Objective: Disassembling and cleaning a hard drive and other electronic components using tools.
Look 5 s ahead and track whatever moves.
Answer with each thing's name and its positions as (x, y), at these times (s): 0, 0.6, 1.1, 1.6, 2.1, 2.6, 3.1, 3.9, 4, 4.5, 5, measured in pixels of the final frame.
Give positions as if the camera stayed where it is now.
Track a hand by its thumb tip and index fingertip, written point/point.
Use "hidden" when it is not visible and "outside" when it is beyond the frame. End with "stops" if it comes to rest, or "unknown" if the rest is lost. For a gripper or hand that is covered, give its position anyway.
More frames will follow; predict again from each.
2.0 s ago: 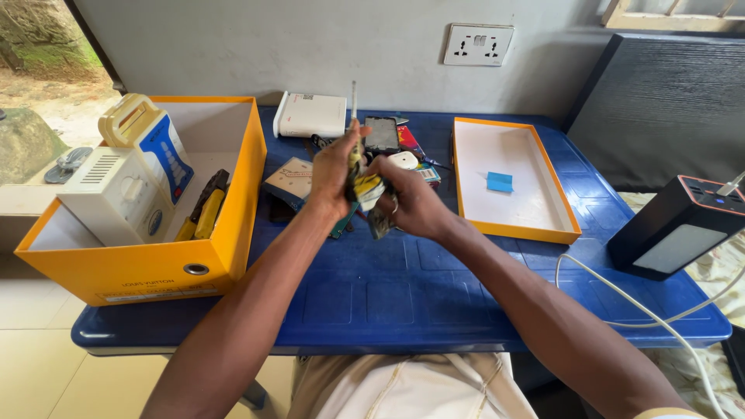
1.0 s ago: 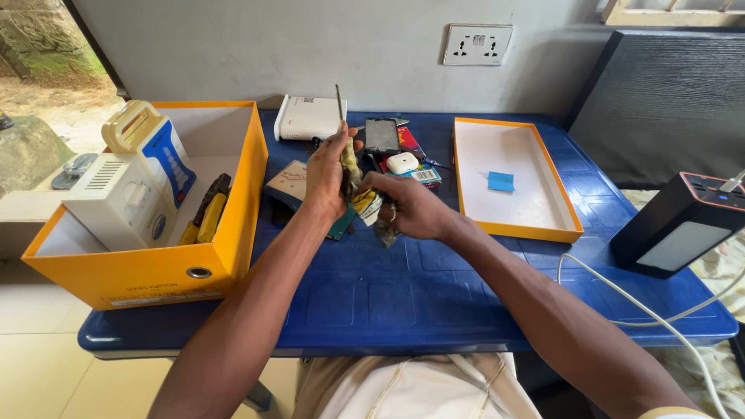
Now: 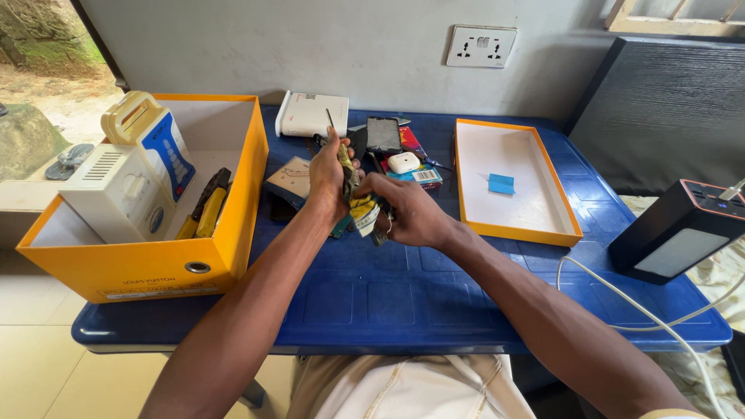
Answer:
screwdriver with translucent yellow-brown handle: (342, 152) (382, 153) (391, 152) (399, 157) (416, 169) (399, 159) (414, 163) (406, 154) stops
green and yellow patterned cloth: (368, 212) (394, 172) (402, 162) (409, 157) (448, 134) (412, 157) (449, 133) (421, 155) (421, 154) (416, 160) (421, 154)
left hand: (329, 129)/(350, 142) (373, 138)/(396, 142) (380, 139)/(384, 158) (387, 145)/(387, 158) (425, 174)/(406, 166) (401, 178)/(391, 155) (416, 172)/(415, 164) (403, 165)/(405, 165) (407, 166)/(403, 161) (397, 175)/(390, 154) (397, 156)/(408, 160)
right hand: (388, 217)/(360, 196) (411, 180)/(394, 152) (408, 169)/(403, 152) (412, 160)/(412, 145) (441, 122)/(452, 124) (422, 166)/(419, 148) (441, 130)/(452, 123) (413, 146)/(422, 145) (412, 148)/(421, 146) (419, 165)/(419, 146) (426, 158)/(426, 141)

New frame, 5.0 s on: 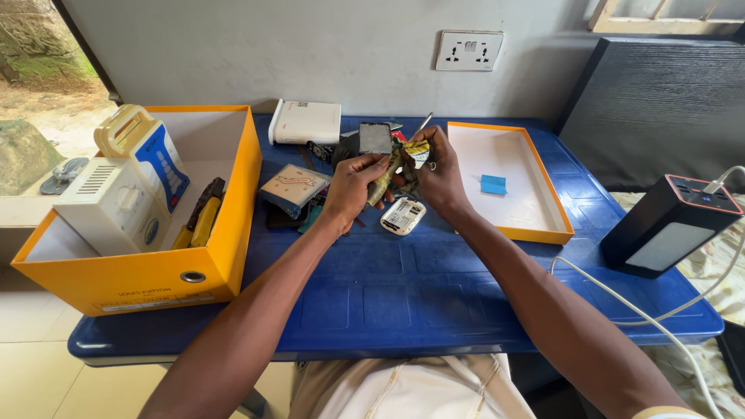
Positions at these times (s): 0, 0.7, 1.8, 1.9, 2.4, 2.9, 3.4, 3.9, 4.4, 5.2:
screwdriver with translucent yellow-brown handle: (392, 162) (397, 157) (383, 133) (374, 127) (204, 113) (139, 173) hidden hidden hidden (167, 215)
green and yellow patterned cloth: (411, 158) (415, 153) (414, 154) (398, 154) (238, 157) (146, 189) (161, 194) (163, 195) (162, 178) (365, 148)
left hand: (387, 160)/(398, 164) (390, 155)/(401, 159) (382, 144)/(378, 132) (372, 135)/(366, 121) (200, 136)/(192, 108) (129, 206)/(119, 172) (138, 220)/(141, 207) (157, 222)/(150, 209) (138, 199)/(138, 190) (351, 164)/(347, 123)
right hand: (416, 162)/(414, 145) (420, 153)/(421, 138) (407, 134)/(400, 129) (387, 141)/(381, 127) (219, 158)/(193, 106) (167, 197)/(128, 173) (182, 198)/(154, 185) (181, 204)/(170, 193) (165, 173)/(147, 166) (351, 136)/(362, 127)

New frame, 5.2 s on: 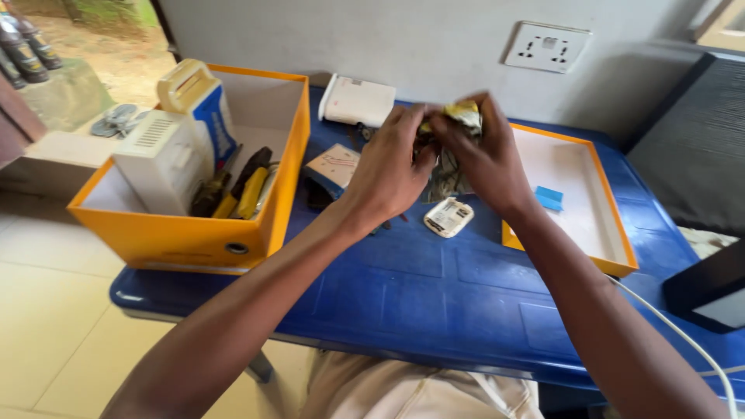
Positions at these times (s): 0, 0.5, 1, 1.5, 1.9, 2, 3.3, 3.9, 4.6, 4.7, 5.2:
green and yellow patterned cloth: (451, 137) (464, 167) (450, 172) (464, 168) (462, 164) (460, 161) (454, 168) (476, 159) (469, 170) (473, 165) (484, 166)
left hand: (431, 153)/(435, 108) (445, 152)/(436, 157) (454, 154)/(446, 148) (452, 150)/(441, 141) (447, 155)/(440, 135) (439, 149)/(442, 139) (452, 154)/(455, 146) (474, 170)/(466, 167) (462, 171)/(473, 161) (462, 163)/(464, 151) (464, 171)/(463, 146)
right hand: (440, 122)/(450, 115) (485, 174)/(478, 155) (466, 182)/(462, 160) (468, 173)/(455, 167) (475, 168)/(466, 152) (483, 159)/(469, 150) (476, 154)/(469, 141) (494, 153)/(499, 131) (460, 184)/(475, 134) (466, 174)/(480, 144) (478, 164)/(485, 135)

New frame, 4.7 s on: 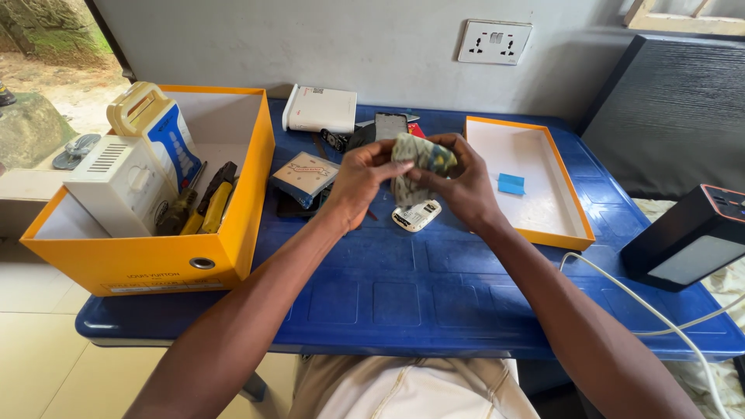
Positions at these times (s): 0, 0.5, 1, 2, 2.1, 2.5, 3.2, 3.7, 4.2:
green and yellow patterned cloth: (419, 165) (428, 165) (444, 154) (396, 195) (399, 193) (408, 180) (409, 165) (416, 160) (428, 167)
hard drive with green circuit board: (345, 223) (345, 223) (345, 223) (351, 212) (355, 208) (371, 178) (396, 181) stops
left hand: (408, 165)/(410, 152) (411, 172)/(408, 148) (361, 127)/(367, 121) (348, 205)/(344, 193) (357, 203)/(343, 174) (375, 171)/(370, 151) (367, 140)/(409, 148) (371, 138)/(408, 140) (386, 147)/(413, 154)
right hand: (412, 175)/(423, 145) (421, 164)/(426, 136) (438, 151)/(429, 148) (395, 185)/(381, 189) (398, 181)/(385, 184) (410, 172)/(398, 167) (423, 187)/(408, 145) (431, 178)/(413, 139) (441, 178)/(421, 147)

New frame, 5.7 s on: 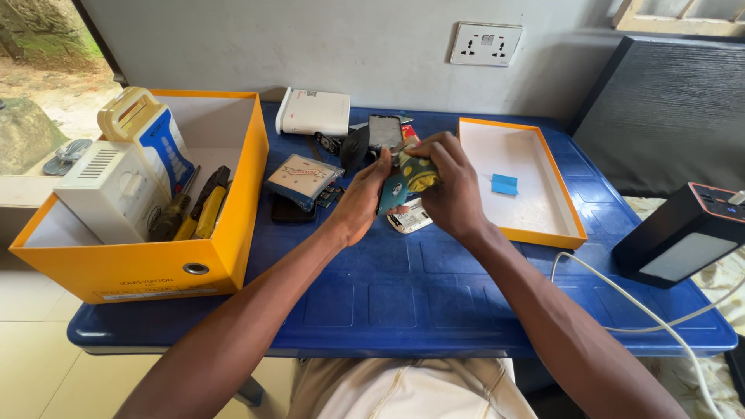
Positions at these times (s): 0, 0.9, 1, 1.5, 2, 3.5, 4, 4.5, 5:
green and yellow patterned cloth: (419, 171) (425, 172) (418, 179) (419, 173) (417, 175) (419, 175) (401, 204) (399, 199) (412, 186)
hard drive with green circuit board: (395, 187) (394, 183) (388, 176) (391, 181) (395, 188) (407, 201) (397, 166) (396, 163) (391, 163)
left hand: (384, 152)/(413, 155) (365, 142)/(403, 148) (358, 141)/(395, 148) (364, 143)/(397, 154) (372, 149)/(406, 160) (389, 163)/(419, 174) (372, 154)/(397, 163) (367, 149)/(403, 164) (367, 146)/(390, 144)
right hand: (422, 177)/(414, 154) (434, 181)/(415, 153) (425, 189)/(406, 166) (424, 183)/(408, 156) (429, 184)/(408, 154) (423, 182)/(412, 153) (407, 209)/(390, 185) (407, 205)/(387, 180) (423, 194)/(404, 167)

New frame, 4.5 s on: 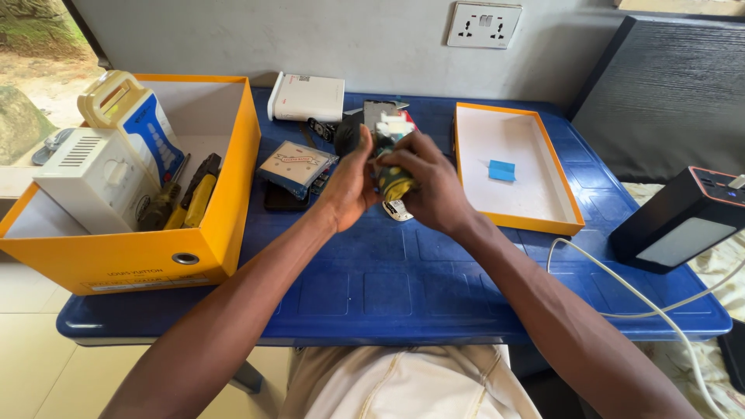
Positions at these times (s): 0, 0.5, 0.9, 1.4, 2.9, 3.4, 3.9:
green and yellow patterned cloth: (395, 182) (408, 167) (395, 173) (382, 196) (406, 180) (424, 160) (430, 151)
hard drive with green circuit board: (391, 144) (386, 144) (384, 136) (379, 134) (366, 153) (384, 171) (388, 175)
left hand: (361, 130)/(399, 145) (360, 126)/(385, 124) (358, 127)/(386, 127) (365, 126)/(380, 117) (358, 126)/(370, 147) (381, 139)/(395, 160) (389, 145)/(397, 176)
right hand: (403, 188)/(382, 162) (420, 176)/(399, 148) (402, 180)/(386, 156) (390, 205)/(372, 174) (401, 192)/(385, 167) (406, 166)/(400, 142) (412, 154)/(413, 133)

